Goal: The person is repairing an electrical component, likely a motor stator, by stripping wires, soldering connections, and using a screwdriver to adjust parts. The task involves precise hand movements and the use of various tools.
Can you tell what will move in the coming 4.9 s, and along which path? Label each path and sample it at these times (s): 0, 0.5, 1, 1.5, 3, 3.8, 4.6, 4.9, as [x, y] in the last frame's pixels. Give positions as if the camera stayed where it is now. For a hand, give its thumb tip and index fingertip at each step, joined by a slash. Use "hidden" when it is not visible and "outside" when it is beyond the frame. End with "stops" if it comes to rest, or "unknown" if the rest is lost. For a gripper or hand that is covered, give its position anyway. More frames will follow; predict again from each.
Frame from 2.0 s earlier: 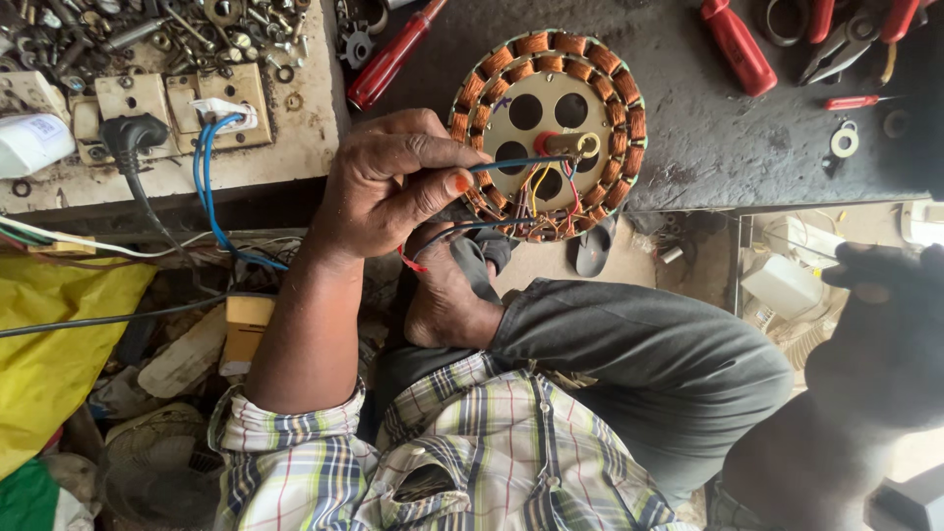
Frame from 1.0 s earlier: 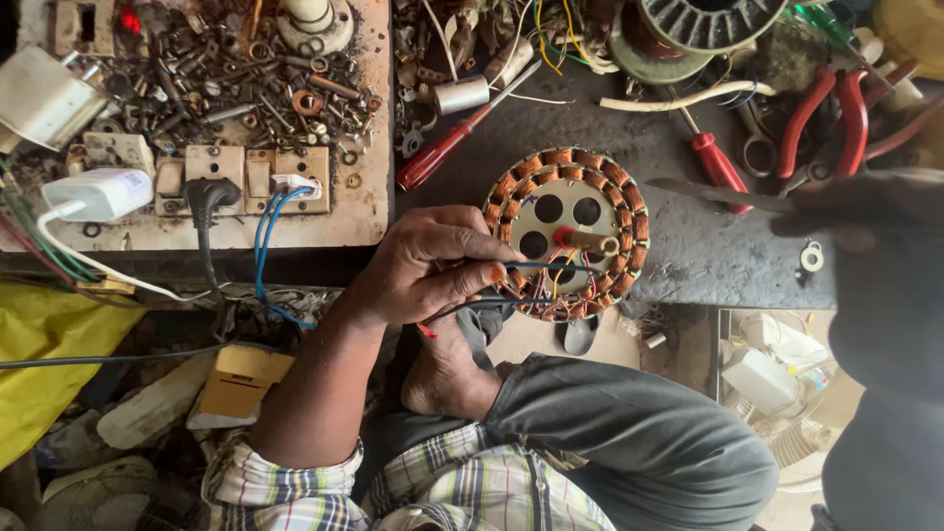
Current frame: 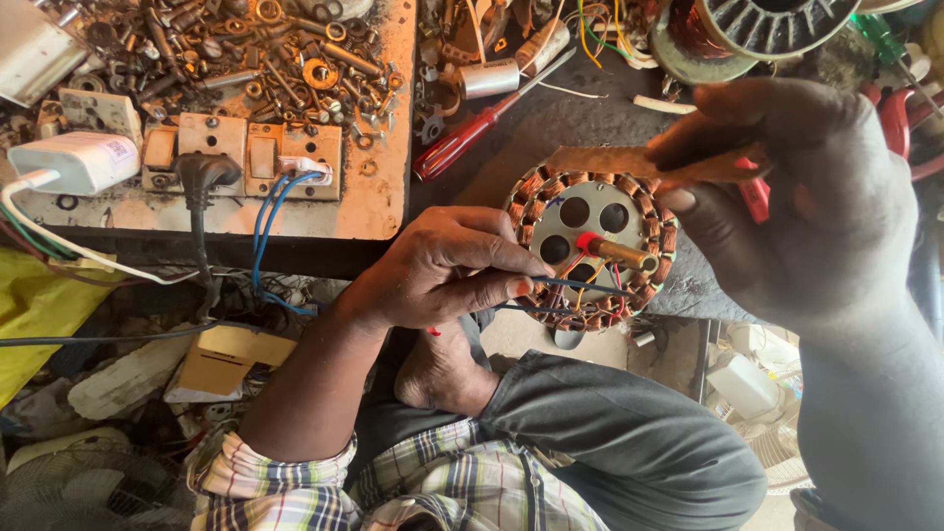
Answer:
thin flat metal blade: [656, 164] [653, 156] [656, 135] [638, 132] [622, 122] [620, 118] [617, 122] [615, 126]
right hand: [663, 192]/[726, 98] [641, 161]/[687, 83] [629, 145]/[661, 82] [616, 151]/[628, 88] [619, 128]/[613, 115] [633, 125]/[605, 75] [630, 121]/[613, 102] [633, 125]/[610, 100]

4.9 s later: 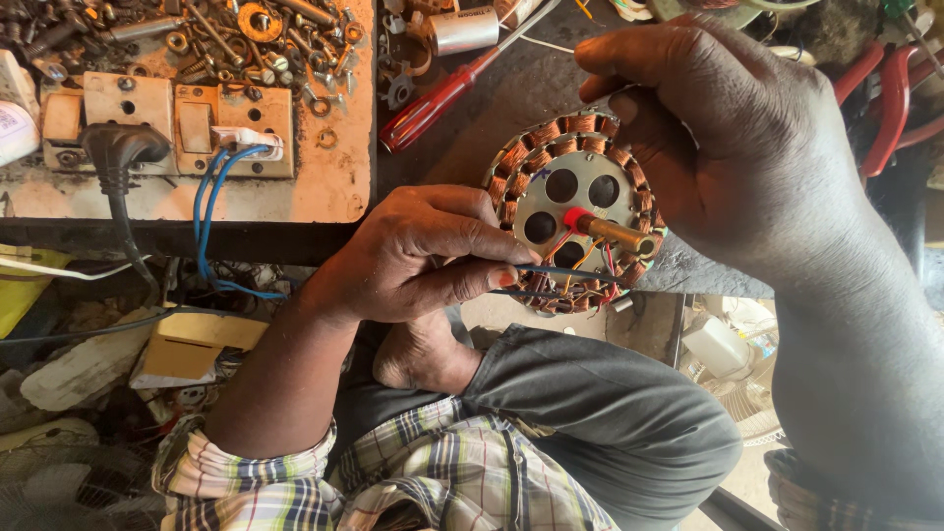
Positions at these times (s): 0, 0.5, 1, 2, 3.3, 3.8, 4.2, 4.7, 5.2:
thin flat metal blade: [614, 94] [609, 96] [625, 102] [550, 140] [546, 141] [529, 132] [540, 141] stops
right hand: [633, 93]/[610, 64] [620, 98]/[609, 60] [641, 99]/[626, 95] [580, 135]/[544, 115] [580, 143]/[548, 122] [598, 137]/[564, 131] [579, 135]/[541, 117] [573, 133]/[540, 114] [571, 130]/[541, 108]

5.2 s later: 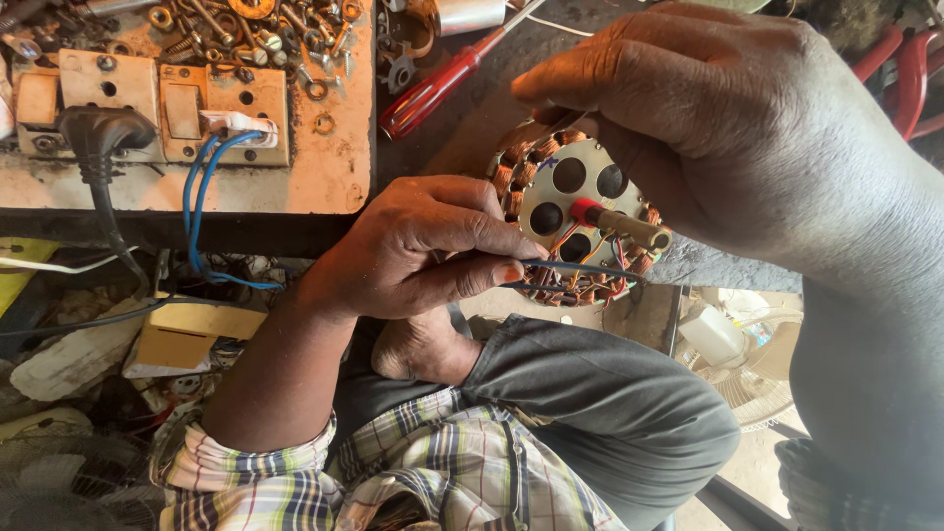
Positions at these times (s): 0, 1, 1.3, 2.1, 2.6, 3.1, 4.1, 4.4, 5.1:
thin flat metal blade: [546, 122] [546, 126] [546, 126] [544, 132] [532, 133] [525, 109] [534, 130] stops
black and blue lead wires: [531, 263] [532, 276] stops
left hand: [513, 277]/[535, 248] [513, 285]/[535, 261] [514, 295]/[537, 272] stops
right hand: [580, 111]/[548, 86] [591, 115]/[556, 90] [580, 121]/[552, 98] [582, 130]/[549, 111] [597, 126]/[560, 122] [603, 117]/[563, 118] [598, 128]/[551, 108] [590, 128]/[555, 110] [593, 126]/[559, 112]

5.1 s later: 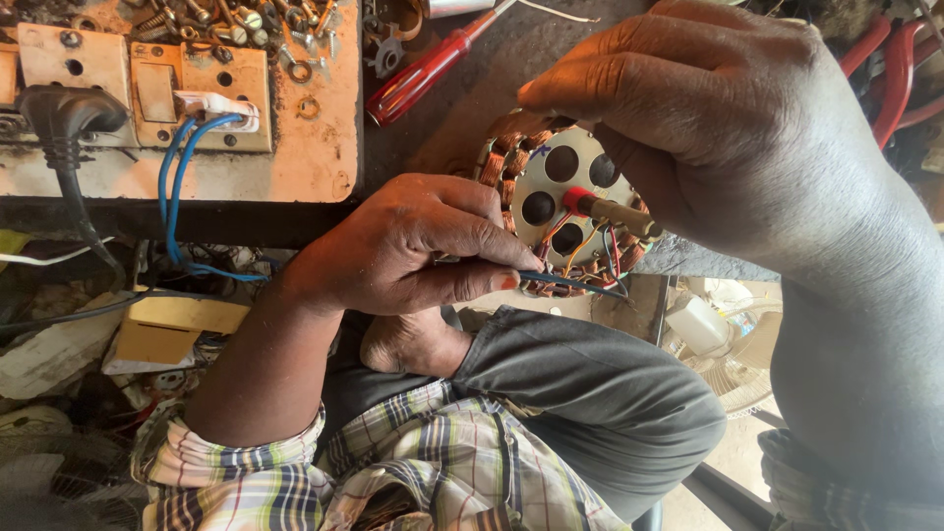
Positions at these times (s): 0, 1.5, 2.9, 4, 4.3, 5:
thin flat metal blade: [534, 119] [596, 84] [627, 88] [641, 36] [642, 44] [633, 49]
right hand: [590, 117]/[556, 102] [640, 78]/[603, 91] [652, 93]/[633, 71] [660, 75]/[634, 50] [661, 74]/[635, 49] [663, 68]/[637, 43]

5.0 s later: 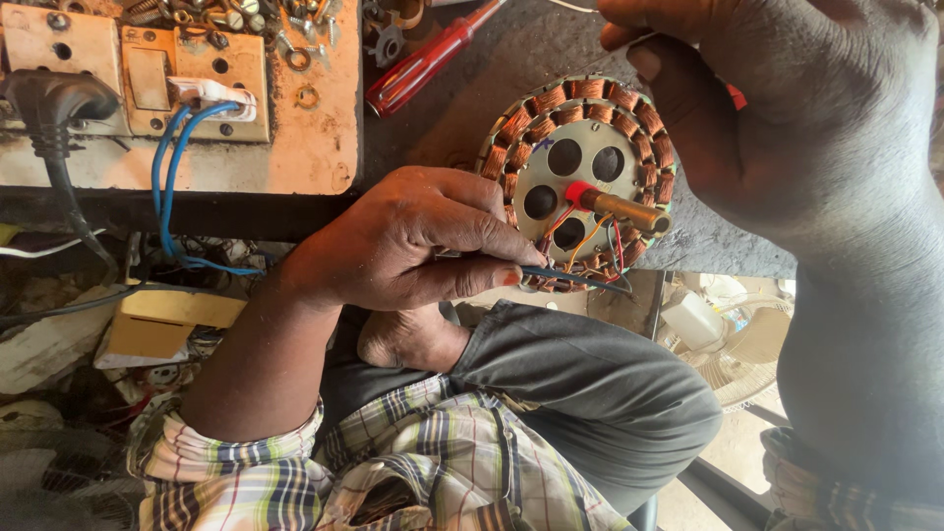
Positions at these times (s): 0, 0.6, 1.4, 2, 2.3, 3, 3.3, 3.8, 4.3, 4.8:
thin flat metal blade: [646, 37] [646, 37] [646, 29] [735, 57] [732, 50] [729, 45] [726, 45] [730, 45] [726, 49] [722, 48]
right hand: [676, 58]/[651, 31] [686, 57]/[656, 28] [705, 46]/[679, 13] [808, 95]/[802, 58] [805, 85]/[800, 48] [815, 80]/[809, 42] [817, 79]/[810, 38] [814, 79]/[809, 35] [806, 82]/[808, 33] [789, 85]/[790, 40]

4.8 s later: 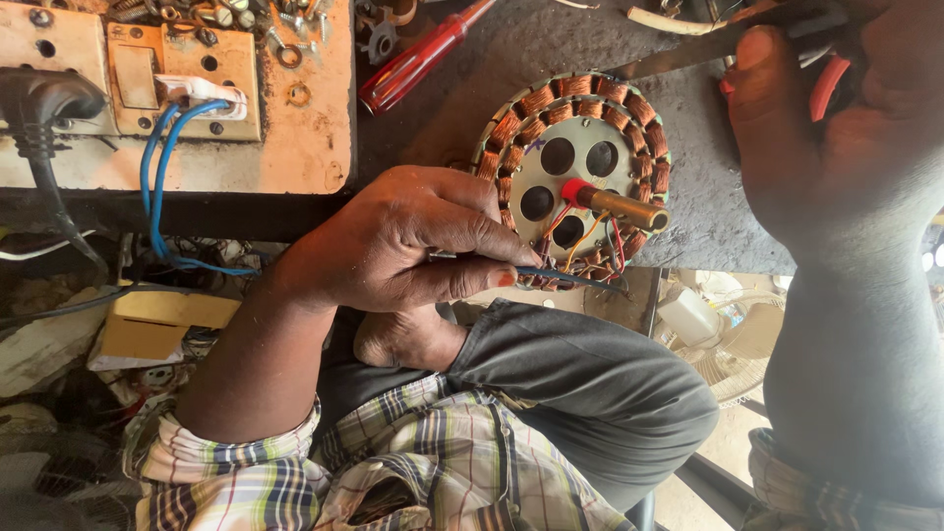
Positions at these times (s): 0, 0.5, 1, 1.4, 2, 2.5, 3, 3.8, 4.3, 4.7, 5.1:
thin flat metal blade: [715, 44] [711, 45] [709, 44] [709, 44] [709, 39] [709, 37] [714, 40] [718, 46] [874, 135] hidden hidden
black and blue lead wires: [525, 270] [526, 271] [525, 271] [525, 271] [526, 272] [526, 271] [529, 271] [527, 271] [507, 251] [505, 189] [516, 186]
left hand: [504, 293]/[527, 259] [504, 293]/[530, 260] [504, 294]/[530, 262] [503, 293]/[530, 261] [505, 292]/[530, 262] [506, 290]/[532, 260] [507, 291]/[532, 261] [503, 292]/[532, 263] [492, 258]/[494, 245] [487, 202]/[499, 188] [498, 197]/[512, 185]
right hand: [783, 81]/[783, 35] [773, 87]/[784, 48] [779, 84]/[790, 41] [777, 82]/[786, 34] [785, 79]/[792, 38] [790, 78]/[802, 45] [794, 86]/[801, 48] [781, 106]/[793, 74] [889, 179]/[887, 146] [649, 344]/[650, 313] [605, 342]/[605, 318]

